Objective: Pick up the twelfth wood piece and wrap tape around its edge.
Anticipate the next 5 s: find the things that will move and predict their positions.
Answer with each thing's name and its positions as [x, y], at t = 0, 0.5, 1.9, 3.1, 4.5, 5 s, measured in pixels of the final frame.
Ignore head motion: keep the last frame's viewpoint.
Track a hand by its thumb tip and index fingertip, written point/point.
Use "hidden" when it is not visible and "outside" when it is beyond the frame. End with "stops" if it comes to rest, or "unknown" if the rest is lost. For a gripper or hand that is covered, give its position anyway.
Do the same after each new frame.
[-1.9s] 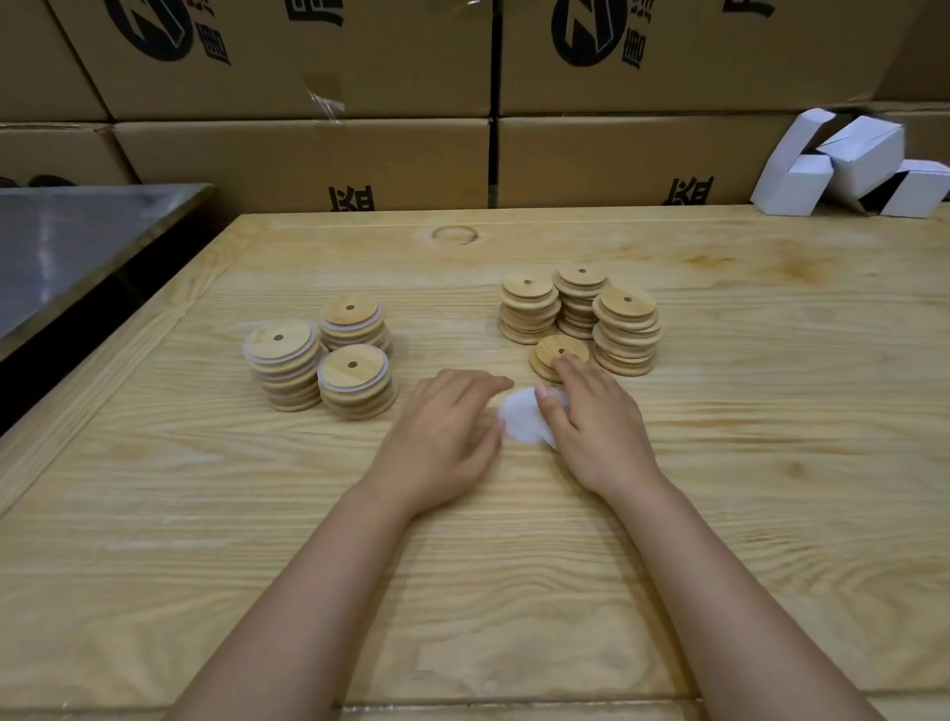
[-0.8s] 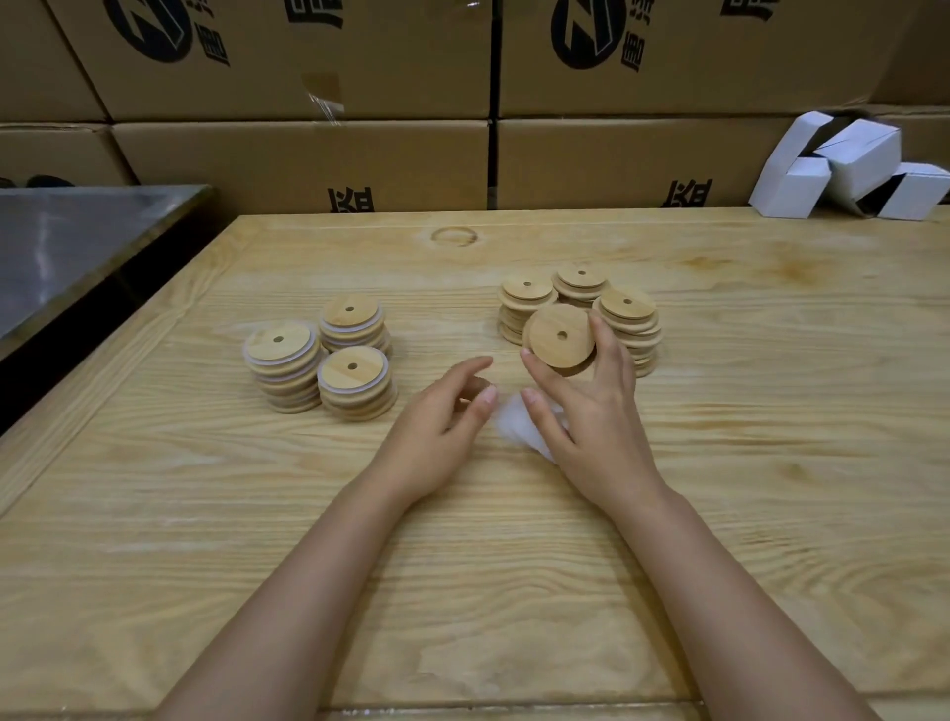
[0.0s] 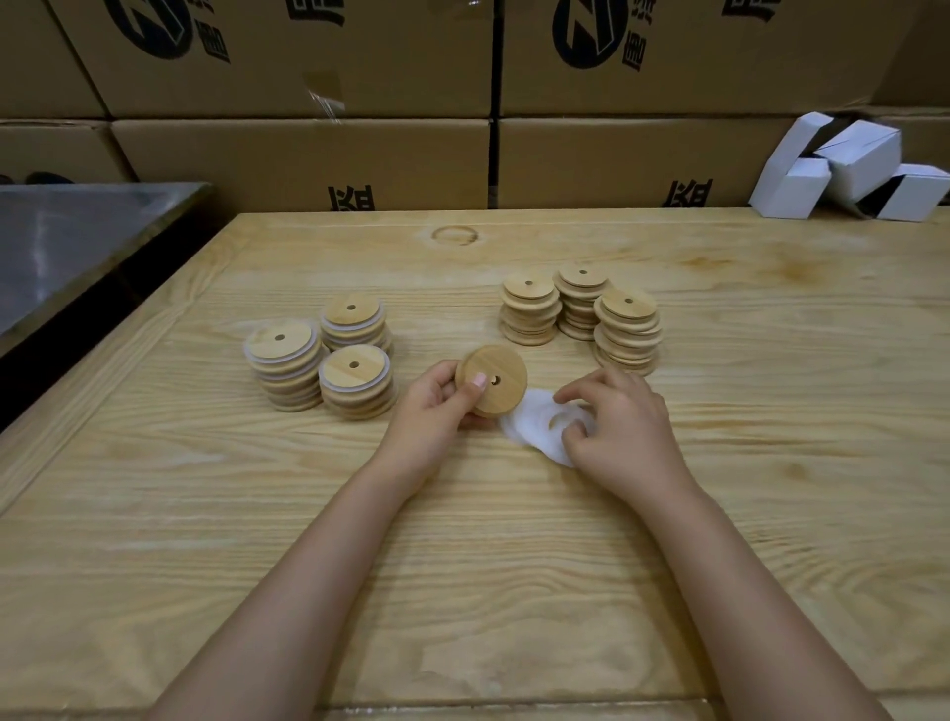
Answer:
round wooden lid with hole: [491, 379] [486, 377] [511, 387] [516, 403] [505, 388] [494, 384]
translucent white sealing ring: [566, 431] [563, 425] [526, 409] [517, 408] [507, 391] [494, 387]
left hand: [480, 377]/[492, 373] [475, 374]/[484, 362] [504, 393]/[509, 350] [500, 387]/[495, 387] [478, 377]/[472, 382] [463, 369]/[456, 377]
right hand: [575, 423]/[556, 396] [584, 398]/[580, 392] [531, 382]/[532, 377] [535, 382]/[540, 382] [537, 379]/[541, 380] [528, 376]/[531, 382]

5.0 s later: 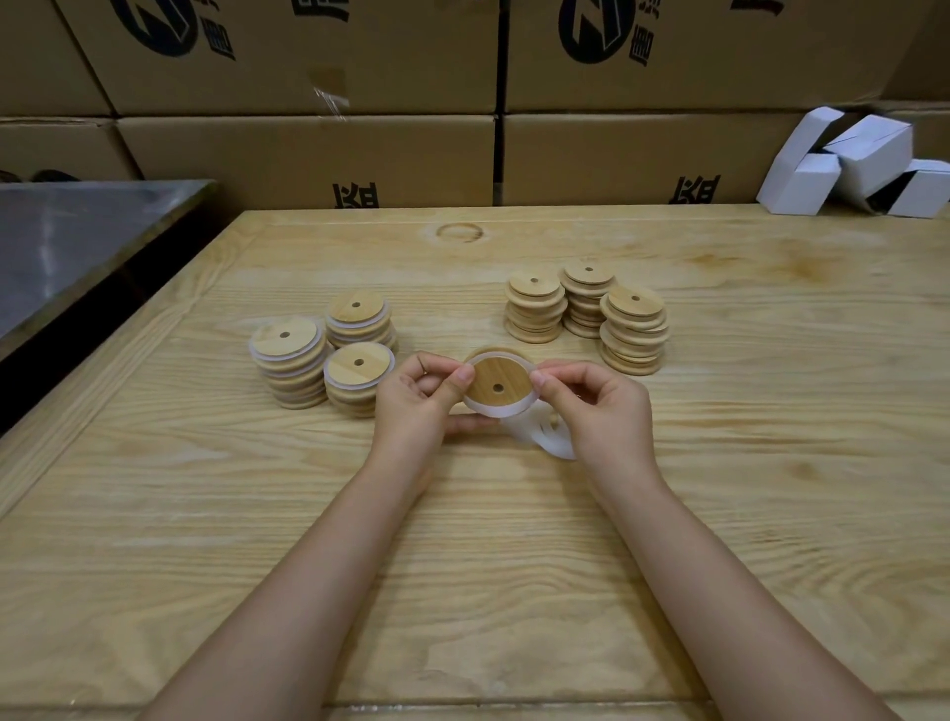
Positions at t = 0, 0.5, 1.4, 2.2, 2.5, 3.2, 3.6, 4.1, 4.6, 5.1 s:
round wooden lid with hole: [499, 382] [513, 396] [489, 390] [497, 396] [495, 389] [503, 405] [497, 389] stops
translucent white sealing ring: [499, 385] [513, 399] [490, 394] [497, 399] [495, 392] [504, 406] [498, 392] stops
left hand: [467, 367]/[461, 375] [500, 375]/[501, 358] [468, 368]/[479, 362] [490, 384]/[491, 367] [482, 383]/[487, 360] [504, 393]/[501, 371] [487, 389]/[483, 362] [484, 388]/[482, 362] [474, 376]/[470, 357] [475, 377]/[474, 355]
right hand: [533, 374]/[537, 380] [540, 377]/[543, 374] [518, 386]/[524, 387] [521, 393]/[530, 386] [526, 387]/[533, 389] [526, 389]/[532, 385] [530, 392]/[535, 391] [532, 396]/[535, 390] [524, 390]/[528, 393] [528, 388]/[532, 394]

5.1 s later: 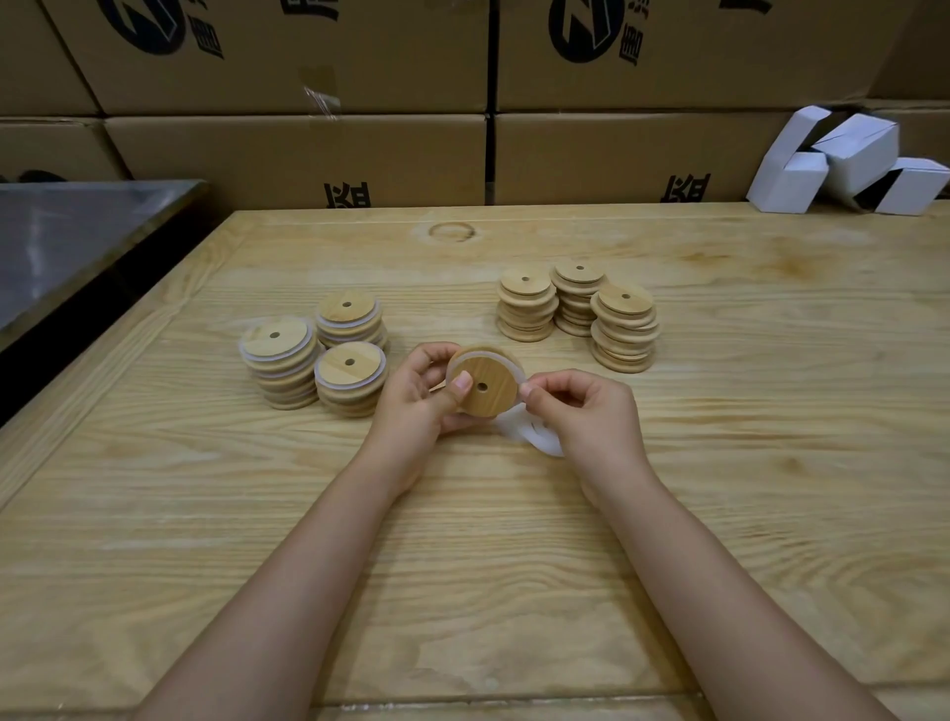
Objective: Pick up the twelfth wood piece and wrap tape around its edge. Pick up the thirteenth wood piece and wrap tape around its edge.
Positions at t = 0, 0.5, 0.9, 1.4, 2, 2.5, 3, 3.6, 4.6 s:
round wooden lid with hole: [484, 382] [482, 382] [482, 385] [485, 387] [477, 381] [477, 395] [479, 399] [482, 380] [347, 346]
translucent white sealing ring: [485, 385] [484, 385] [485, 388] [487, 391] [478, 386] [476, 398] [478, 401] [482, 383] [347, 350]
left hand: [467, 375]/[465, 354] [470, 367]/[470, 357] [472, 371]/[471, 362] [475, 372]/[472, 364] [468, 366]/[484, 371] [473, 374]/[490, 372] [479, 378]/[495, 377] [499, 435]/[490, 337] [383, 355]/[311, 329]
right hand: [519, 386]/[522, 392] [521, 378]/[515, 395] [515, 391]/[512, 407] [521, 395]/[521, 409] [521, 387]/[516, 383] [520, 394]/[512, 397] [506, 398]/[506, 402] [498, 410]/[510, 349] [519, 400]/[513, 376]

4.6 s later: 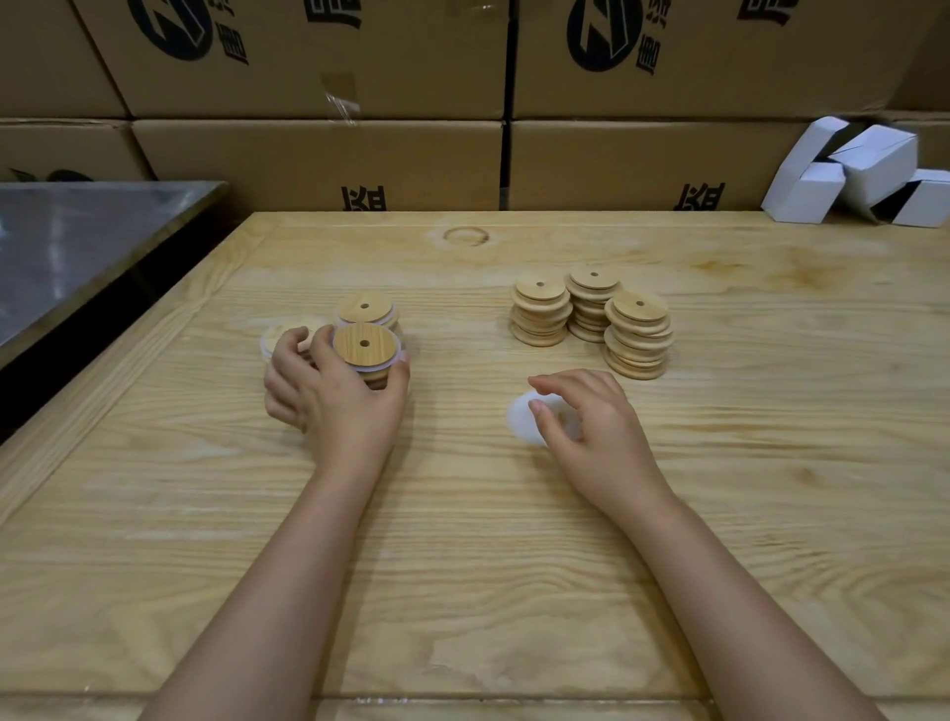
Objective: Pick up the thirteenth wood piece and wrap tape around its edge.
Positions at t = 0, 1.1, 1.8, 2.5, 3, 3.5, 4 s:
round wooden lid with hole: [638, 308] [638, 308] [635, 314] [503, 349] [487, 369] [493, 377] [500, 377]
translucent white sealing ring: hidden [570, 424] [570, 424] [570, 424] [570, 424] [575, 413] [501, 384]
left hand: [400, 356]/[330, 329] [481, 401]/[486, 399] [481, 403]/[486, 402] [457, 340]/[490, 360] [473, 367]/[481, 353] [483, 372]/[487, 345] [481, 366]/[480, 366]
right hand: [533, 403]/[527, 380] [612, 361]/[651, 300] [641, 358]/[650, 308] [536, 364]/[524, 346] [575, 378]/[553, 370] [574, 388]/[564, 380] [520, 370]/[521, 365]

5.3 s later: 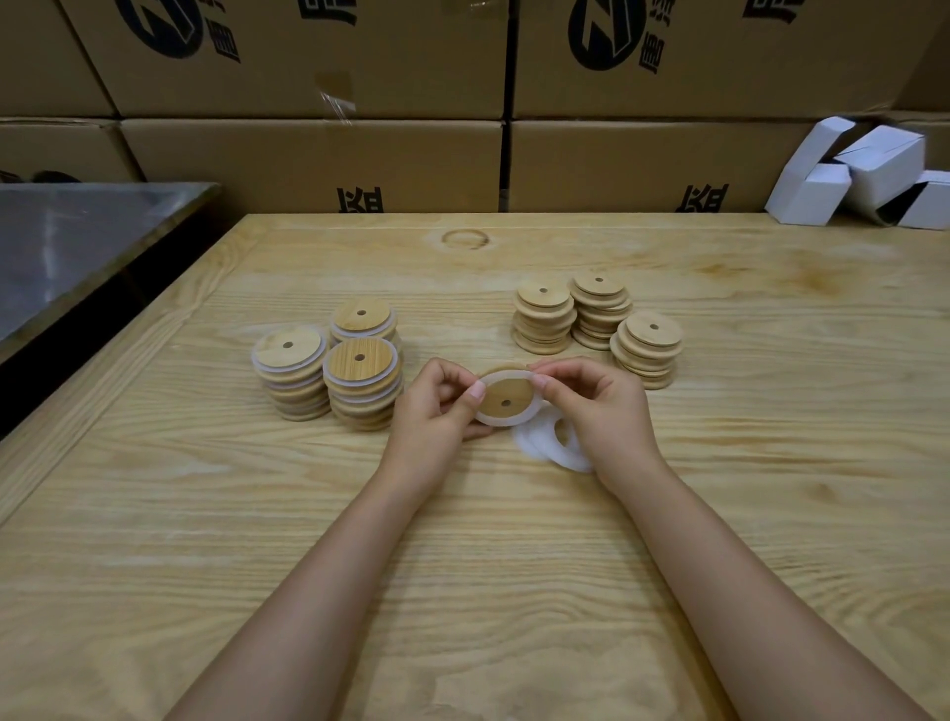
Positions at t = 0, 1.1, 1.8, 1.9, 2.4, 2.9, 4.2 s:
round wooden lid with hole: [506, 395] [507, 396] [499, 386] [500, 383] [496, 377] [498, 408] [497, 403]
translucent white sealing ring: [508, 398] [508, 400] [498, 389] [499, 387] [495, 380] [498, 412] [500, 404]
left hand: [479, 385]/[475, 386] [477, 389]/[476, 375] [482, 390]/[486, 376] [481, 388]/[490, 376] [476, 380]/[488, 369] [497, 380]/[504, 373] [493, 384]/[494, 368]
right hand: [534, 379]/[533, 376] [533, 382]/[535, 382] [528, 383]/[532, 378] [526, 381]/[532, 378] [532, 371]/[533, 372] [518, 387]/[519, 382] [515, 386]/[516, 379]

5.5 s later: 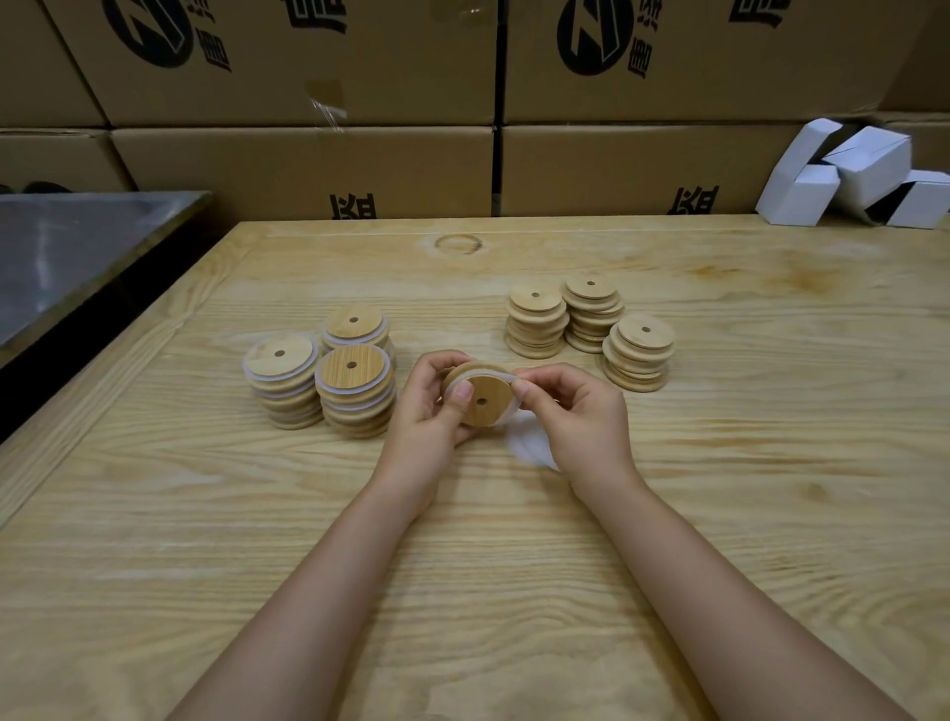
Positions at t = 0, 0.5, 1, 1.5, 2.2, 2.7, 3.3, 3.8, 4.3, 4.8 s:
round wooden lid with hole: [479, 395] [489, 404] [485, 395] [490, 404] [479, 390] [481, 393] [474, 403] [470, 404] [460, 395] [507, 367]
translucent white sealing ring: [481, 398] [490, 405] [486, 398] [492, 406] [480, 393] [484, 396] [475, 405] [470, 405] [461, 398] [508, 370]
left hand: [470, 381]/[470, 362] [487, 392]/[485, 368] [479, 390]/[475, 364] [485, 393]/[479, 372] [469, 388]/[458, 366] [471, 380]/[469, 359] [469, 383]/[490, 375] [465, 388]/[492, 384] [454, 374]/[477, 363] [469, 377]/[469, 359]
right hand: [513, 383]/[514, 383] [517, 383]/[513, 376] [519, 380]/[518, 379] [522, 382]/[519, 376] [516, 384]/[517, 384] [516, 383]/[515, 383] [521, 388]/[516, 385] [520, 387]/[517, 388] [506, 408]/[493, 373] [530, 356]/[531, 338]

